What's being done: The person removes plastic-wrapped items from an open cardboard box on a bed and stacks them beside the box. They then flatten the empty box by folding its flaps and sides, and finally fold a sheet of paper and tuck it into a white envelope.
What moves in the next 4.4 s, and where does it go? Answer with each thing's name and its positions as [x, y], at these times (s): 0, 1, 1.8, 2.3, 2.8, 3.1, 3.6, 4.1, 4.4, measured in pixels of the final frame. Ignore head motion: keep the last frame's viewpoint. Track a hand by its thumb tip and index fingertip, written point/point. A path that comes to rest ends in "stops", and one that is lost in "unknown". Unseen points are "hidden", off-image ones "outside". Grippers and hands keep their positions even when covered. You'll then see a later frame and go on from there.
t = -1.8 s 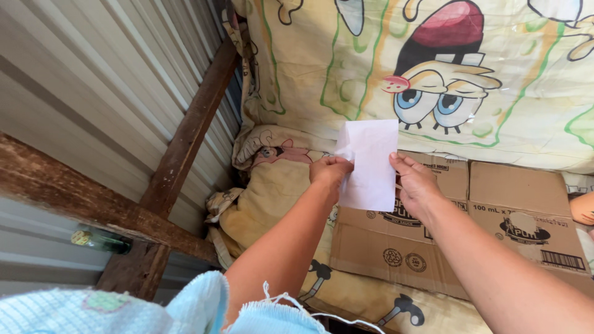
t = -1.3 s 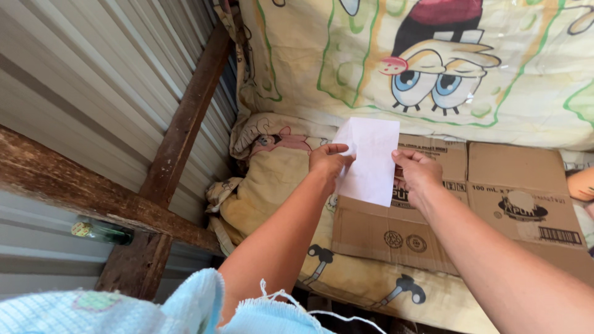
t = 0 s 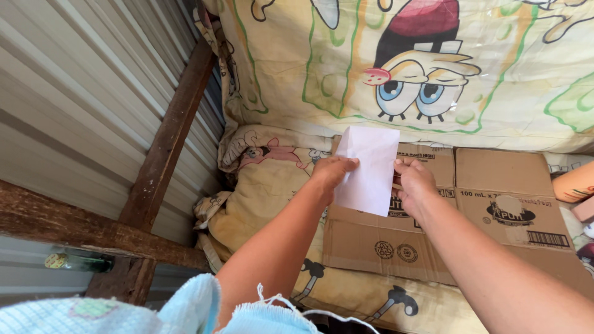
white envelope: [368, 170] [385, 159] [363, 138] [365, 164] [376, 145] [370, 148] [354, 146] [366, 161] [362, 143]
folded handwritten paper note: hidden [326, 140] [336, 142] [342, 146] [321, 142] [335, 135] [341, 127] [352, 134] [374, 145]
left hand: [359, 161]/[356, 164] [320, 148]/[316, 143] [325, 134]/[325, 137] [338, 148]/[339, 146] [310, 140]/[310, 137] [333, 135]/[324, 128] [339, 130]/[330, 127] [332, 124]/[325, 120] [353, 129]/[351, 126]
right hand: [396, 161]/[395, 161] [412, 162]/[407, 154] [377, 161]/[374, 153] [377, 155]/[384, 120] [401, 124]/[404, 124] [387, 125]/[383, 112] [369, 114]/[363, 125] [377, 133]/[378, 135] [386, 127]/[382, 127]

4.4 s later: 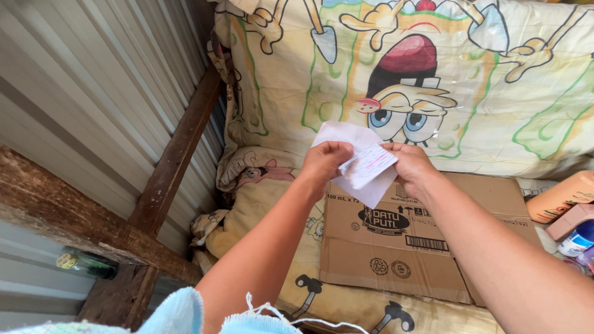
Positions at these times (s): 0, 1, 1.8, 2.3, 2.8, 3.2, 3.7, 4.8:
white envelope: [357, 163] [360, 185] [367, 191] [360, 186] [367, 183] [362, 166] [362, 159] [347, 161]
folded handwritten paper note: [368, 165] [355, 144] [358, 153] [355, 144] [371, 136] [364, 135] [382, 112] [355, 142]
left hand: [350, 149]/[348, 148] [340, 143]/[340, 134] [346, 149]/[343, 136] [332, 158]/[332, 154] [332, 167]/[347, 162] [326, 159]/[331, 152] [330, 163]/[335, 148] [343, 157]/[332, 141]
right hand: [379, 149]/[375, 149] [385, 169]/[369, 161] [369, 156]/[366, 158] [369, 148]/[362, 151] [384, 144]/[383, 146] [377, 145]/[375, 141] [397, 123]/[398, 121] [373, 142]/[371, 137]

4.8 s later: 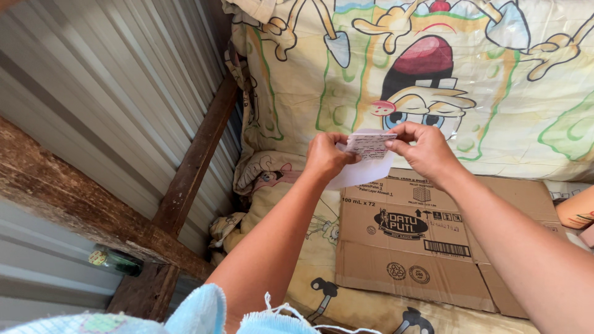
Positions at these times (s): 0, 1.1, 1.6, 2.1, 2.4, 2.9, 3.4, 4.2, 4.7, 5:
white envelope: [362, 164] [366, 167] [362, 164] [366, 158] [369, 151] [370, 143] [359, 138] [354, 145] [354, 134] [368, 152]
folded handwritten paper note: [370, 145] [370, 141] [366, 142] [371, 144] [371, 144] [379, 121] [371, 118] hidden hidden hidden
left hand: [358, 160]/[347, 144] [361, 136]/[357, 136] [358, 135]/[354, 133] [364, 140]/[362, 139] [367, 146]/[364, 139] [348, 154]/[333, 140] [352, 151]/[349, 147] [353, 152]/[351, 148] [341, 142]/[337, 142] [327, 146]/[316, 137]
right hand: [388, 145]/[386, 139] [379, 153]/[388, 130] [369, 159]/[370, 157] [378, 147]/[378, 138] [383, 145]/[387, 138] [391, 133]/[395, 130] [385, 127]/[386, 128] [370, 140]/[372, 141] [383, 137]/[384, 128] [399, 143]/[393, 136]

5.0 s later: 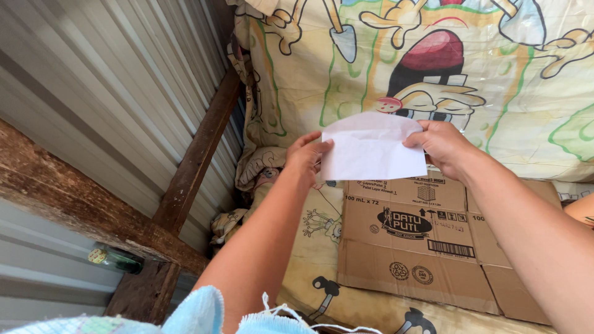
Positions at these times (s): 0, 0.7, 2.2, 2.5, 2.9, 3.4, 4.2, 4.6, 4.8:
white envelope: [373, 149] [371, 157] [374, 167] [378, 164] [377, 170] [378, 160] [374, 159] [377, 162] [370, 163]
left hand: [331, 143]/[319, 133] [337, 131]/[331, 132] [360, 147]/[354, 150] [362, 162]/[350, 157] [364, 156]/[359, 154] [363, 147]/[339, 129] [366, 149]/[362, 139] [360, 148]/[357, 143] [361, 147]/[360, 141]
right hand: [405, 142]/[399, 133] [406, 140]/[398, 138] [393, 143]/[393, 142] [401, 136]/[398, 135] [389, 159]/[392, 125] [384, 141]/[382, 136] [383, 134]/[391, 140] [399, 128]/[409, 124] [377, 145]/[382, 136]

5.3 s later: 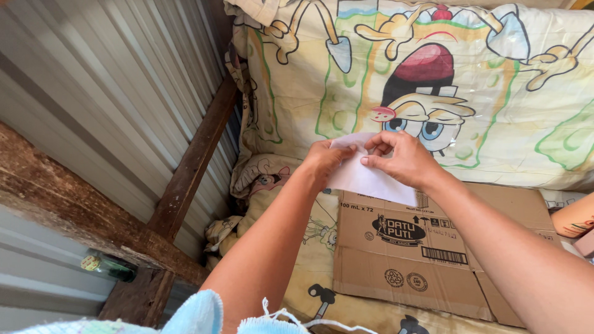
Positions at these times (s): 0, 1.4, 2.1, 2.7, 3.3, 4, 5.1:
white envelope: [370, 172] [364, 166] [364, 161] [364, 154] [374, 159] [368, 170] [366, 167]
left hand: [357, 147]/[356, 147] [348, 135]/[354, 138] [347, 133]/[354, 137] [335, 130]/[341, 132] [327, 142]/[338, 134] [357, 151]/[354, 141] [345, 151]/[336, 147]
right hand: [366, 163]/[371, 152] [375, 163]/[370, 158] [377, 155]/[372, 150] [386, 133]/[386, 128] [397, 139]/[391, 134] [382, 139]/[379, 140] [392, 152]/[394, 148]

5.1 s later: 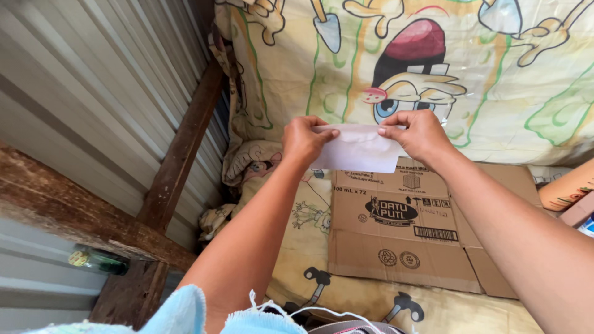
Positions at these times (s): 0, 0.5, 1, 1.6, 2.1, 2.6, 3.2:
white envelope: [356, 149] [337, 148] [316, 173] [301, 199] [302, 202] [293, 193] [293, 193]
left hand: [335, 134]/[327, 130] [301, 142]/[300, 142] [287, 184]/[278, 170] [278, 214]/[278, 208] [292, 226]/[296, 204] [326, 197]/[320, 162] [490, 121]/[484, 83]
right hand: [383, 133]/[385, 129] [371, 124]/[371, 123] [348, 177]/[348, 176] [327, 216]/[324, 205] [318, 234]/[318, 211] [410, 219]/[427, 186] outside

